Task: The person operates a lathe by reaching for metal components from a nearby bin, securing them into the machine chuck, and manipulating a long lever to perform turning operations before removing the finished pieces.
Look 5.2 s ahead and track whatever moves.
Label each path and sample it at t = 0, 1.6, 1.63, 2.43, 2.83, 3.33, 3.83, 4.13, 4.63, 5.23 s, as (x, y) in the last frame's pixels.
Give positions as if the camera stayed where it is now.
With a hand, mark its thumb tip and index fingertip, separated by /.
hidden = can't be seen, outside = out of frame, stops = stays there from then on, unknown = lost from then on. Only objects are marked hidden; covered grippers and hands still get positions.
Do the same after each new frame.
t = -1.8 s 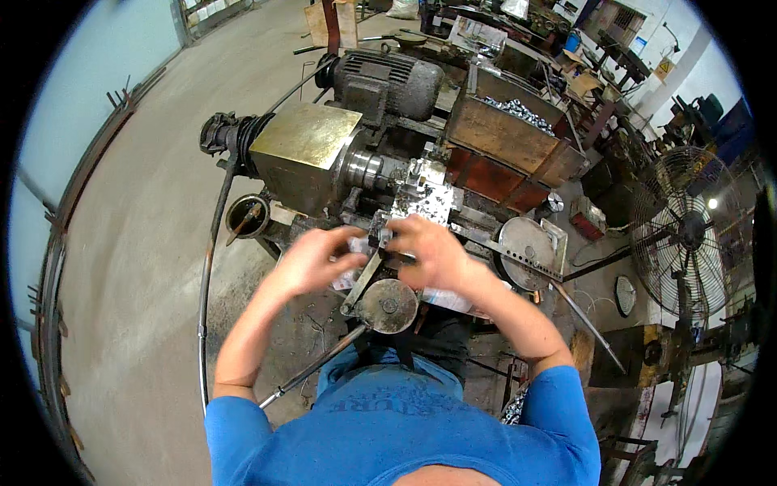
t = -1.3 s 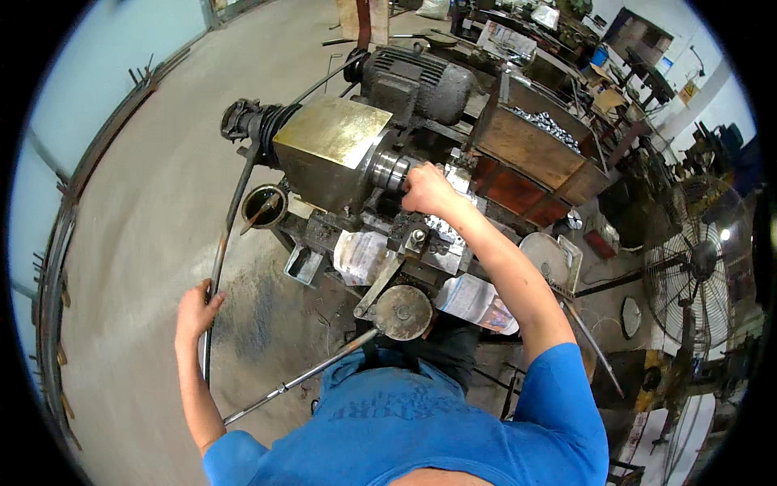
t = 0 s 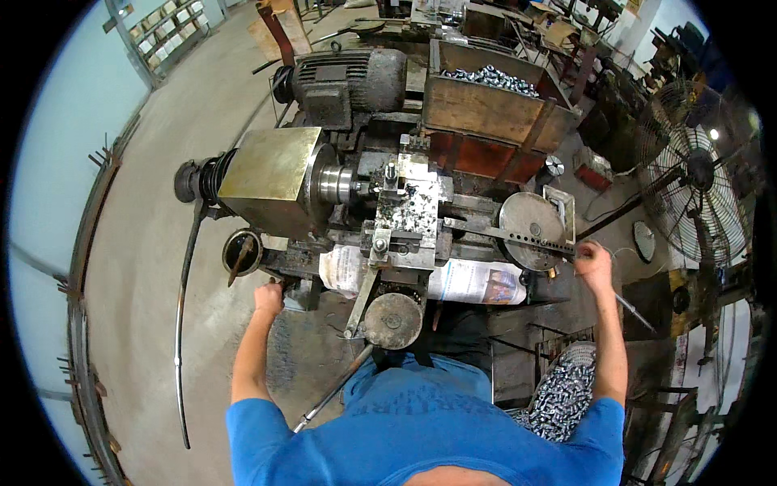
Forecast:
long curved metal lever: (182, 304) (182, 304) (182, 304) (186, 301) (210, 309) (197, 289) (183, 280) (189, 288) (227, 259) (227, 259)
short black switch handle: (277, 284) (292, 290) stops
small shiny metal part: (362, 187) (362, 187) (362, 187) (355, 183) (390, 150) hidden hidden hidden hidden hidden
small shiny metal part: hidden hidden hidden hidden hidden hidden hidden (562, 359) (557, 313) (405, 271)
left hand: (277, 297)/(279, 291) (299, 293)/(287, 297) (302, 292)/(290, 298) (191, 304)/(185, 309) (220, 320)/(214, 323) (208, 301)/(205, 302) (199, 300)/(199, 297) (201, 298)/(200, 297) (249, 268)/(250, 253) (403, 277)/(401, 290)
right hand: (580, 263)/(581, 249) (590, 297)/(607, 278) (586, 299)/(604, 280) (365, 209)/(364, 198) (393, 180)/(401, 170) (566, 264)/(573, 241) (561, 368)/(563, 366) (568, 357)/(573, 359) (563, 331)/(560, 317) (422, 326)/(414, 297)

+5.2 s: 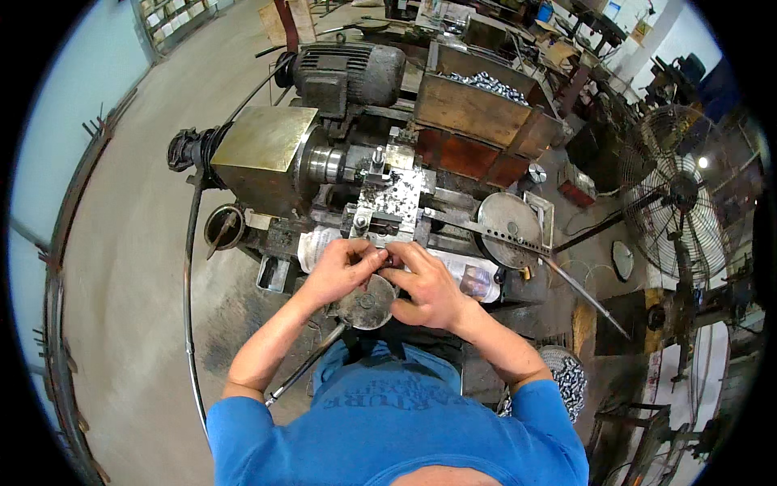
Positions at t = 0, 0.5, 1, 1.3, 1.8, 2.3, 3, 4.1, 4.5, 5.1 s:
long curved metal lever: (188, 292) (188, 292) (191, 301) (150, 272) (160, 277) (160, 277) (160, 277) (160, 277) (160, 277) (189, 275)
steel feed lever on disc: (588, 295) (588, 295) (588, 295) (588, 295) (588, 295) (585, 297) (530, 336) (585, 304) stops
small shiny metal part: (382, 253) (355, 164) (350, 165) (348, 161) (353, 172) stops
left hand: (381, 254)/(378, 268) (205, 251)/(199, 226) (203, 321)/(193, 313) (141, 298)/(141, 295) (267, 283)/(260, 274) (246, 292)/(242, 282) (251, 306)/(247, 300) (271, 288)/(262, 281) (161, 239)/(159, 233) (200, 302)/(192, 307)
right hand: (396, 303)/(390, 274) (358, 187)/(361, 179) (345, 173)/(355, 168) (341, 167)/(348, 163) (461, 215)/(458, 198) (578, 306)/(587, 294) (522, 359)/(534, 354) (551, 300)/(569, 280) (390, 199)/(384, 174) (354, 192)/(358, 185)

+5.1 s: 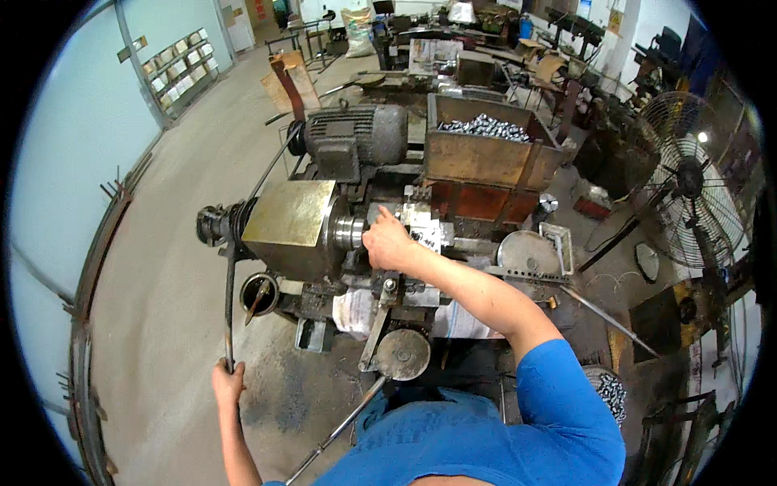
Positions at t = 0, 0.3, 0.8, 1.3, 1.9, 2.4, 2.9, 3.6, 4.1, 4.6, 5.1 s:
long curved metal lever: (229, 340) (229, 322) (221, 325) (219, 305) (250, 306) (250, 306) (250, 306) (235, 348) (195, 338) (196, 349) (196, 349)
small shiny metal part: (370, 233) (440, 129) hidden hidden hidden hidden hidden hidden hidden hidden hidden
small shiny metal part: hidden hidden hidden (563, 397) (559, 326) (408, 302) (375, 232) (375, 232) (361, 227) (374, 234) (374, 234)
left hand: (242, 365)/(234, 369) (244, 339)/(242, 341) (233, 334)/(232, 336) (232, 329)/(232, 331) (299, 303)/(296, 288) (412, 305)/(411, 324) (236, 313)/(238, 303) (249, 372)/(241, 376) (187, 358)/(187, 358) (304, 346)/(294, 334) (287, 346)/(283, 337)
right hand: (379, 254)/(382, 247) (446, 176)/(438, 145) (566, 313)/(570, 297) (567, 396)/(570, 397) (568, 352)/(564, 333) (432, 345)/(412, 318) (385, 249)/(388, 242) (379, 251)/(383, 244) (362, 230)/(368, 226) (474, 248)/(471, 236) (604, 328)/(611, 320)

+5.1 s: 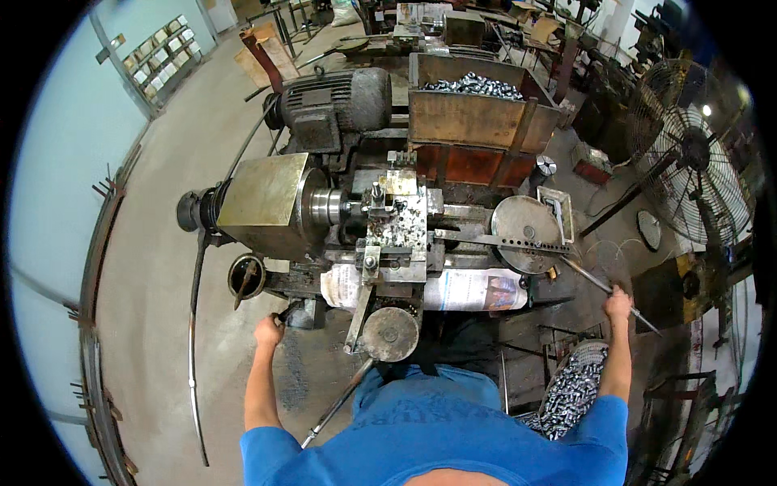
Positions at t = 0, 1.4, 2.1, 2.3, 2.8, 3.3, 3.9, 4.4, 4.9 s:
long curved metal lever: (192, 340) (192, 340) (196, 316) (199, 332) (221, 320) (200, 309) (194, 314) (212, 322) (220, 323)
small shiny metal part: (353, 207) (353, 207) (353, 207) (350, 202) (407, 132) hidden hidden hidden hidden
left hand: (281, 326)/(276, 317) (309, 315)/(298, 318) (200, 303)/(196, 297) (211, 334)/(197, 337) (233, 330)/(231, 329) (218, 322)/(218, 324) (211, 321)/(213, 320) (223, 326)/(224, 328) (229, 326)/(231, 329)
right hand: (606, 301)/(614, 292) (608, 286)/(616, 276) (381, 226)/(370, 204) (362, 227)/(360, 217) (415, 163)/(417, 148) (577, 270)/(580, 248) (578, 368)/(585, 370) (581, 359)/(581, 360) (609, 318)/(603, 311)

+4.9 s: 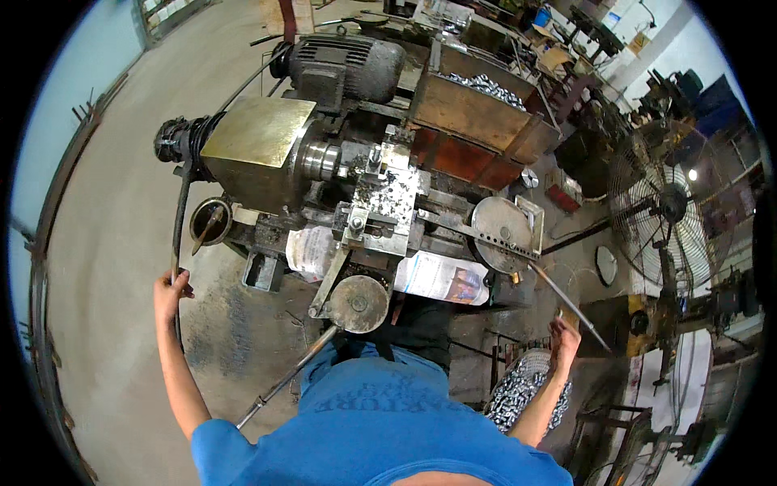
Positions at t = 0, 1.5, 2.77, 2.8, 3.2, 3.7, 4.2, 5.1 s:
long curved metal lever: (175, 267) (138, 270) (142, 286) (142, 286) (142, 286) (142, 286) (142, 286) (170, 279)
steel feed lever on disc: (572, 305) (572, 305) (518, 352) (516, 353) (516, 347) (571, 299) stops
small shiny metal part: (559, 315) (349, 160) (335, 172) (335, 172) (335, 172) (335, 172) (335, 172) (327, 168)
left hand: (185, 271)/(186, 275) (133, 289)/(128, 282) (235, 329)/(232, 323) (235, 329)/(232, 324) (238, 310)/(236, 302) (253, 270)/(244, 261) (256, 280)/(247, 276) (186, 299)/(170, 303)
right hand: (565, 329)/(559, 322) (340, 176)/(339, 169) (514, 367)/(525, 361) (510, 370)/(522, 363) (511, 363)/(521, 355) (553, 295)/(571, 278) (517, 259)/(525, 239) (341, 190)/(343, 184)

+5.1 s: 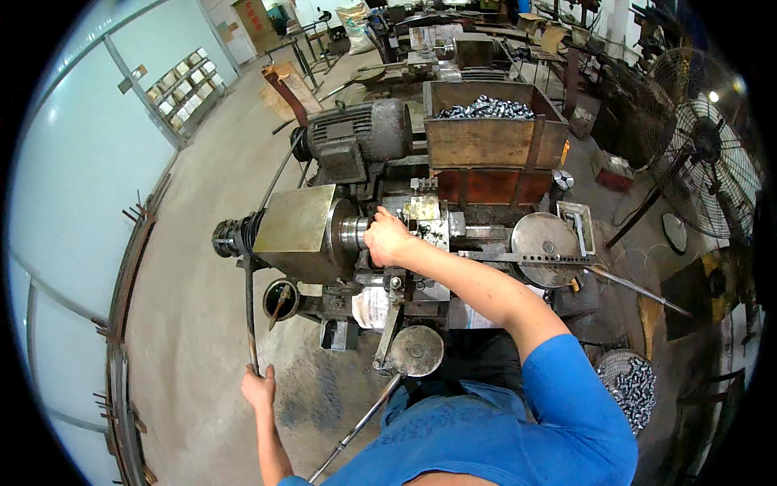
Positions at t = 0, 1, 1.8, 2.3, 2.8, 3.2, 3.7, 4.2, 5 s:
long curved metal lever: (253, 352) (233, 326) stops
left hand: (268, 367)/(254, 372) (256, 334)/(256, 339) (251, 338)/(251, 341) stops
right hand: (383, 252)/(383, 246) (605, 376)/(609, 372) (594, 377)/(595, 374) (604, 361)/(604, 363) (596, 358)/(595, 359) (618, 332)/(614, 330) (619, 346)/(614, 345) (613, 344)/(611, 342) (598, 365)/(603, 358)

